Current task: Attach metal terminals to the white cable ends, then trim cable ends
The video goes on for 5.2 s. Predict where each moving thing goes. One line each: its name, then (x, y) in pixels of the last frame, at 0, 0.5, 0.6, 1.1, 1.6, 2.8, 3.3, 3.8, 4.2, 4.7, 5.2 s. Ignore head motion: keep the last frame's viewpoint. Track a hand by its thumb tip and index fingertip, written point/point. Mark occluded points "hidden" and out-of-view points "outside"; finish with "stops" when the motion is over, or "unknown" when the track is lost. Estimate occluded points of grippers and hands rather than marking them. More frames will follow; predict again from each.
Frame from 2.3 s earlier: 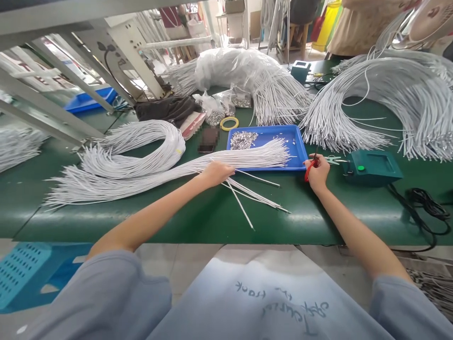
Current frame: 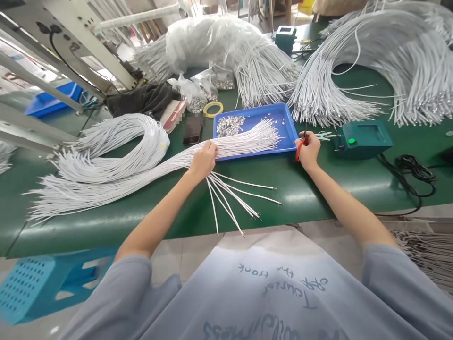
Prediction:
red-handled scissors: (303, 142) (304, 134) (299, 112) (256, 85) (258, 84) (253, 89) stops
single white cable: hidden (248, 130) (244, 115) (229, 97) (232, 95) stops
left hand: (215, 152)/(218, 153) (252, 129)/(253, 134) (245, 115)/(247, 122) (234, 99)/(235, 106) (234, 95)/(236, 107) (235, 92)/(237, 108) (238, 96)/(238, 108) (238, 98)/(239, 110) (237, 96)/(239, 111) (239, 98)/(239, 108) (238, 98)/(240, 111)
right hand: (296, 140)/(298, 135) (295, 123)/(297, 122) (285, 105)/(287, 104) (233, 95)/(241, 79) (237, 90)/(242, 77) (235, 95)/(239, 80) (229, 93)/(239, 82) (230, 93)/(240, 85) (231, 94)/(241, 84) (232, 95)/(239, 85) (236, 96)/(240, 85)

